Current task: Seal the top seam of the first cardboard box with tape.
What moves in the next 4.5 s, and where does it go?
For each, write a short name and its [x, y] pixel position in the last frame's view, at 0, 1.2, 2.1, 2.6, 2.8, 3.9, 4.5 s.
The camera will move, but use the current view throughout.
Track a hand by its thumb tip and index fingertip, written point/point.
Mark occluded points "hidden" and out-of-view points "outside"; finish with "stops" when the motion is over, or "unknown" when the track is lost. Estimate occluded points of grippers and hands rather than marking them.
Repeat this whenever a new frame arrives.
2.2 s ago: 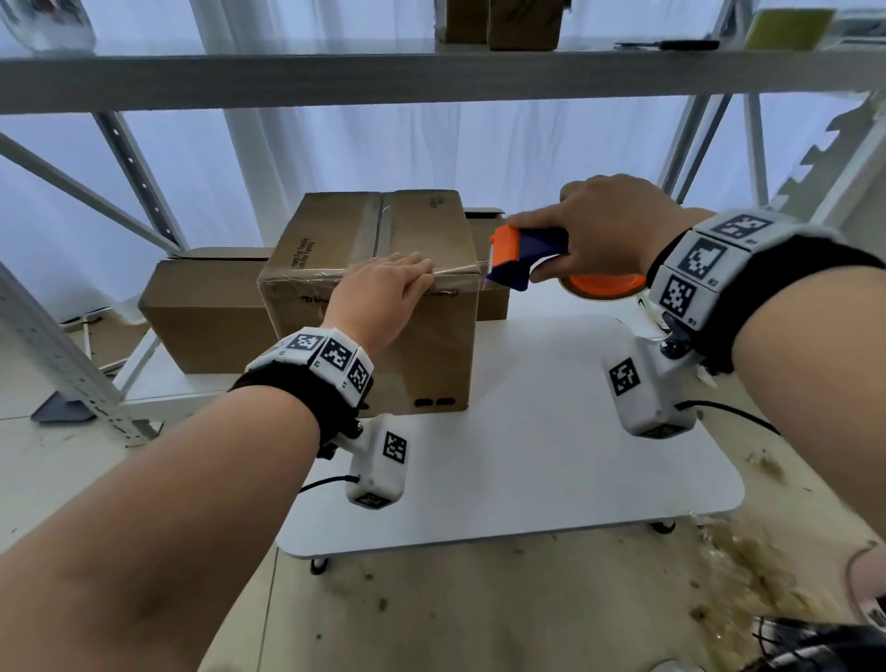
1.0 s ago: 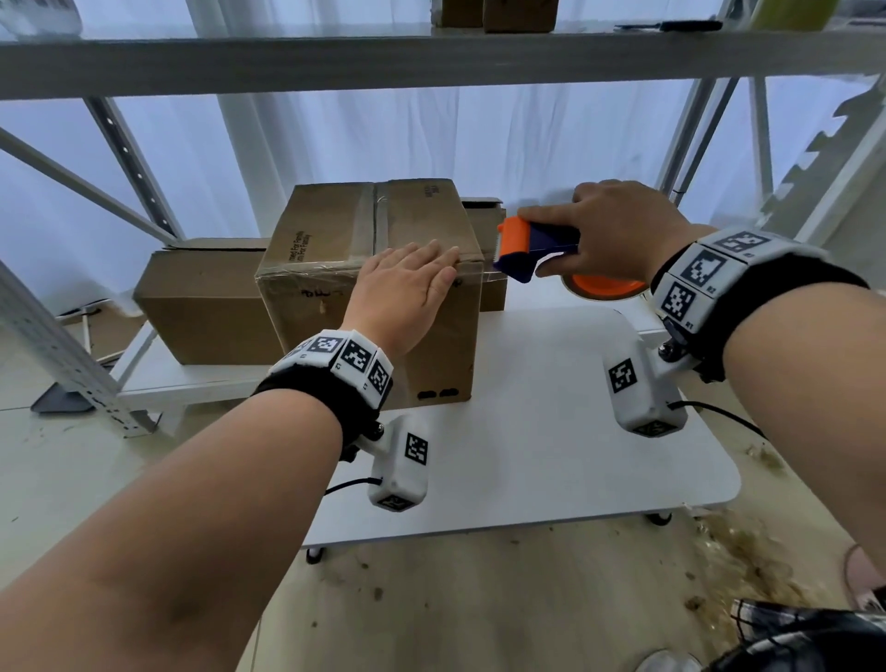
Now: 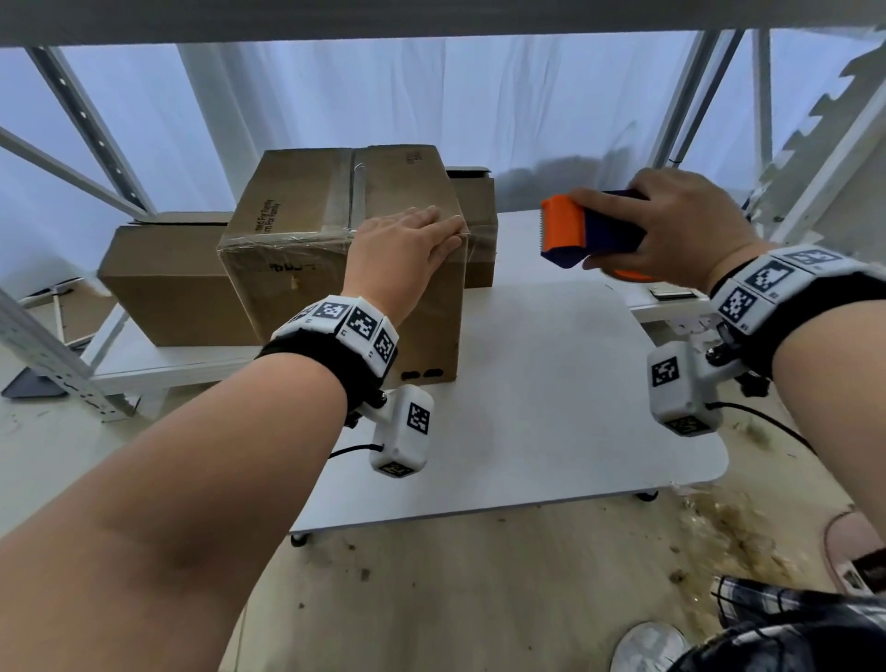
orange and blue tape dispenser: [604, 234] [586, 355] [543, 397] stops
left hand: [455, 236]/[456, 217] [447, 240]/[452, 215] [448, 234]/[450, 211] [265, 230]/[276, 226] [264, 239]/[273, 227] [275, 268]/[273, 234] [325, 250]/[323, 222]
right hand: [584, 257]/[577, 194] [573, 335]/[567, 339] [506, 210]/[503, 194] [305, 236]/[306, 229] [283, 232]/[290, 221] [298, 270]/[295, 222] [353, 240]/[365, 227]

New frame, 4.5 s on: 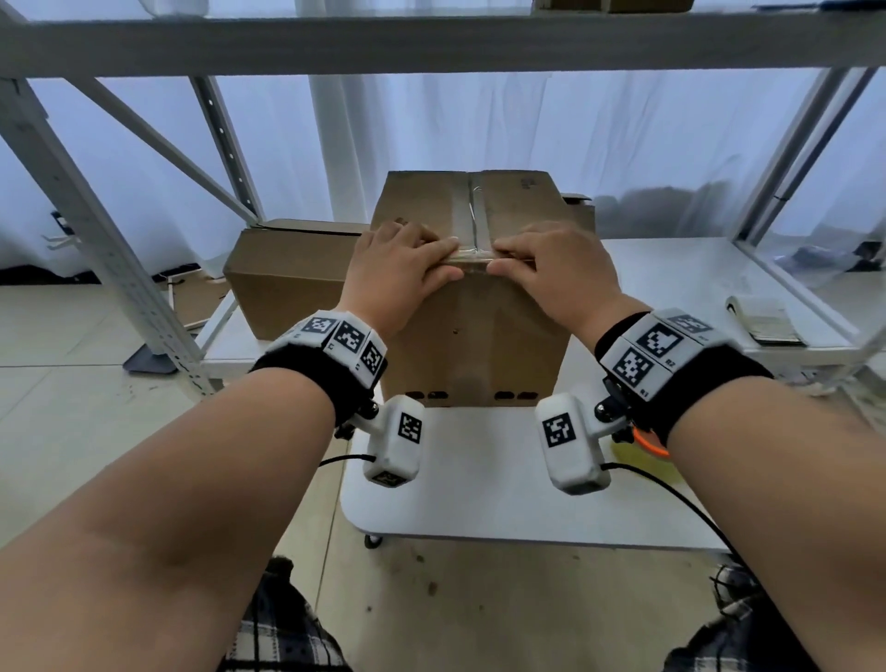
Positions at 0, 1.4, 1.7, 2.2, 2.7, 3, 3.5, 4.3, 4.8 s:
left hand: [458, 266]/[453, 240] [503, 271]/[500, 245] [539, 257]/[534, 238] [549, 258]/[536, 245] [569, 259]/[570, 240] [571, 259]/[568, 240] [572, 258]/[566, 240] [564, 260]/[565, 240] [562, 261]/[565, 237]
right hand: [486, 259]/[493, 247] [517, 271]/[513, 244] [557, 226]/[550, 214] [632, 226]/[621, 235] [605, 232]/[597, 269] [602, 244]/[616, 276] [587, 250]/[602, 291] [562, 287]/[573, 252] [613, 292]/[618, 308]

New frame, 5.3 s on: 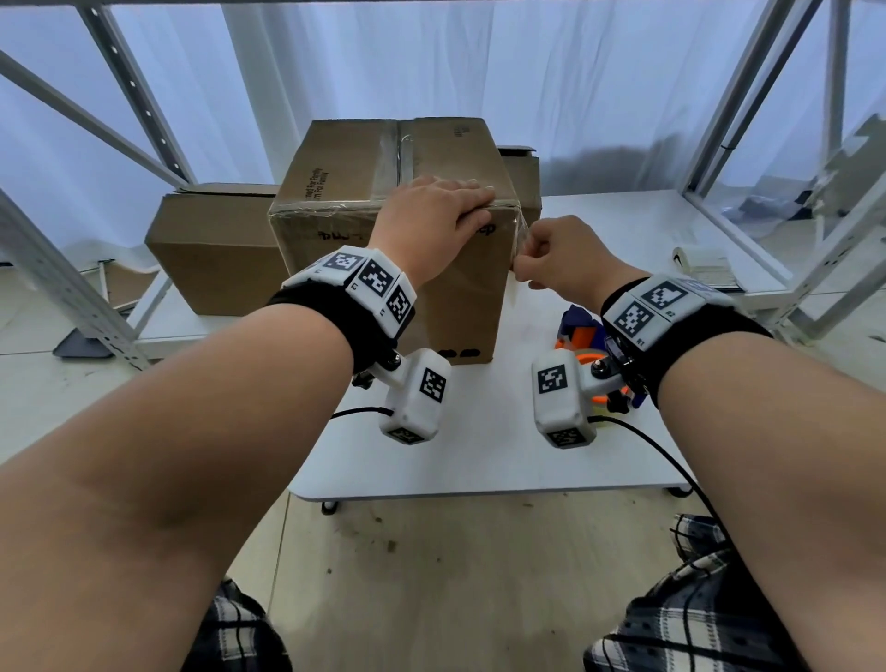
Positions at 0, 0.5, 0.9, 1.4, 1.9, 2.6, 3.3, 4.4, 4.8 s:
large taped cardboard box: [399, 234] [399, 234] [399, 234] [399, 234] [399, 234] [399, 234] [399, 234] [388, 243] [353, 272]
left hand: [485, 209]/[490, 184] [485, 209]/[490, 184] [485, 211]/[490, 185] [483, 211]/[485, 188] [506, 226]/[484, 200] [503, 242]/[481, 201] [466, 204]/[466, 204] [330, 222]/[322, 191] [408, 292]/[416, 258]
right hand: [516, 266]/[525, 269] [539, 249]/[532, 209] [521, 225]/[514, 221] [504, 226]/[510, 202] [492, 237]/[492, 242] [496, 304]/[510, 285] [479, 214]/[475, 190] [452, 201]/[451, 180] [409, 204]/[433, 177]

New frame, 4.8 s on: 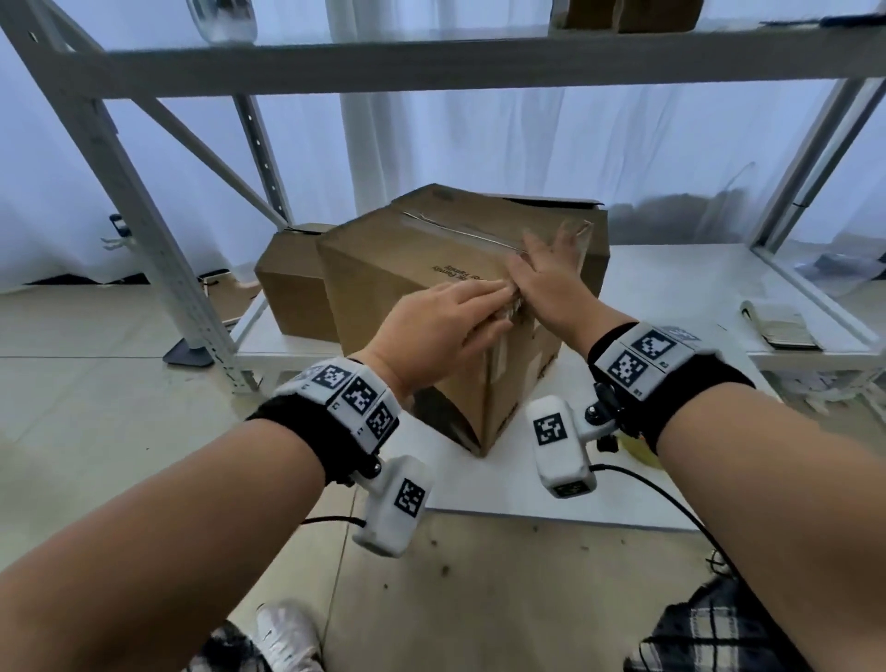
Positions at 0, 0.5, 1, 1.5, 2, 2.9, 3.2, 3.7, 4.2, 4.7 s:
large taped cardboard box: [454, 305] [449, 296] [487, 297] [455, 299] [525, 296] [530, 289] stops
orange and blue tape dispenser: [637, 438] [637, 438] [637, 438] [637, 438] [663, 401] [610, 184] [541, 246] [540, 253] [535, 299] [550, 266]
left hand: [506, 324]/[512, 296] [477, 283]/[451, 250] [447, 287]/[411, 248] [472, 313]/[477, 269] [618, 302]/[607, 255] [483, 291]/[476, 248] [477, 280]/[467, 236] [449, 175]/[485, 241] [466, 258]/[464, 271] [410, 239]/[407, 256]
right hand: [505, 252]/[523, 229] [487, 293]/[515, 256] [600, 261]/[581, 229] [517, 260]/[533, 217] [646, 393]/[679, 364] [607, 199]/[637, 174] [530, 255]/[530, 203] [537, 279]/[537, 229] [527, 320]/[521, 266] [522, 278]/[511, 192]

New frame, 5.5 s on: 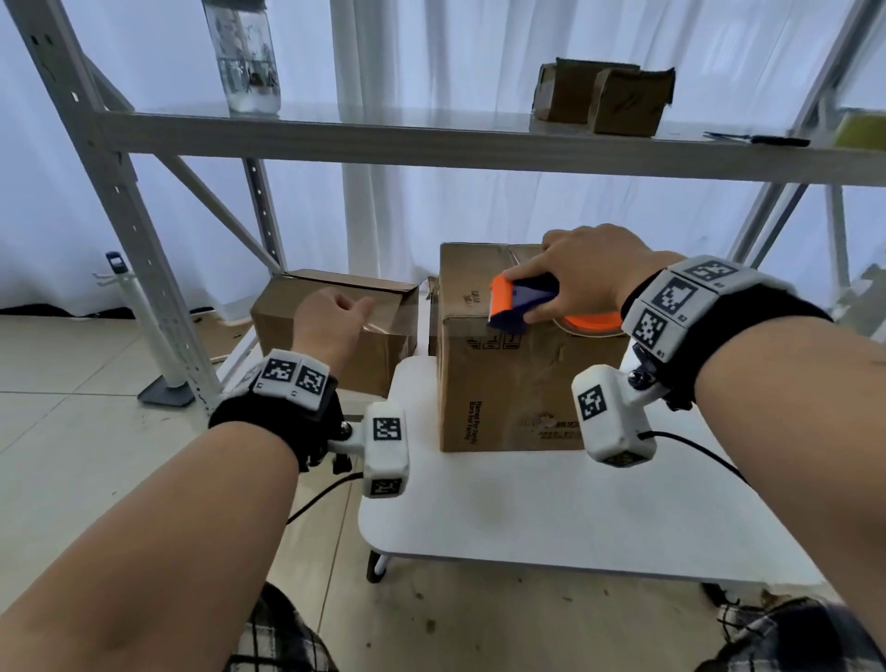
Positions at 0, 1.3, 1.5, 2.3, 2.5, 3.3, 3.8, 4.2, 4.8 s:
orange and blue tape dispenser: [559, 305] [546, 307] [549, 310] [558, 324] stops
left hand: [372, 294]/[360, 313] [384, 308]/[365, 324] [394, 328]/[377, 343] [444, 353]/[440, 381] [444, 353]/[441, 388] [438, 342]/[441, 332] [431, 352]/[436, 321] [441, 347]/[461, 314] [459, 358]/[462, 304]

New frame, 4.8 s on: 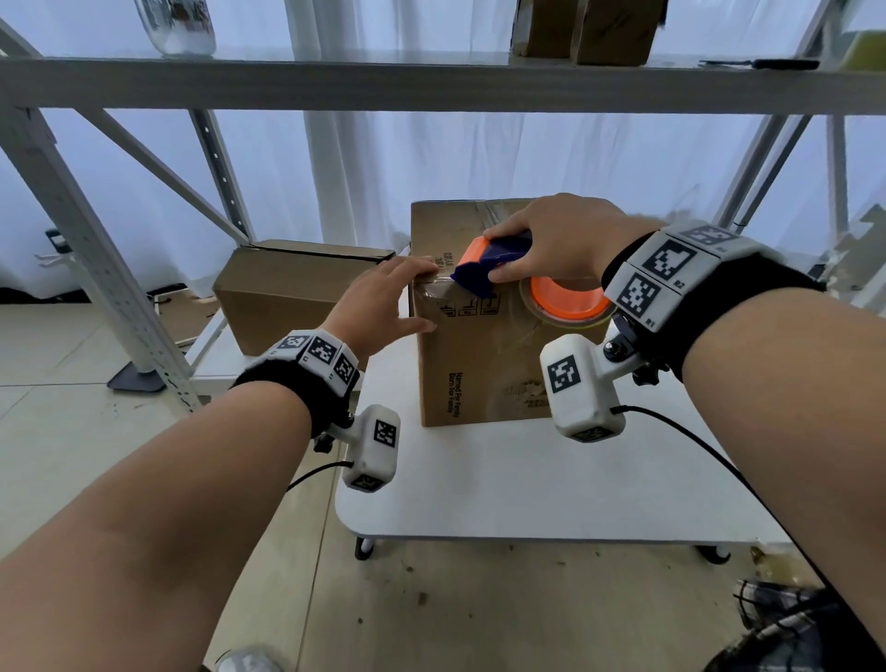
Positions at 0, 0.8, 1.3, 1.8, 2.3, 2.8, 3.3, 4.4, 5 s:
orange and blue tape dispenser: [537, 283] [537, 280] [536, 283] [535, 282] [522, 261] [536, 268] [533, 268] [573, 270] [572, 270]
left hand: [433, 328]/[433, 268] [422, 297]/[426, 296] [428, 291]/[434, 265] [440, 285]/[451, 258] [421, 284]/[430, 258] [414, 347]/[417, 336] [431, 332]/[416, 331] [419, 275]/[430, 254] [483, 278]/[490, 258]
right hand: [488, 270]/[482, 230] [487, 272]/[482, 231] [487, 272]/[482, 232] [487, 270]/[481, 231] [473, 266]/[450, 227] [491, 271]/[471, 232] [489, 274]/[470, 232] [527, 270]/[505, 234] [525, 271]/[506, 233]

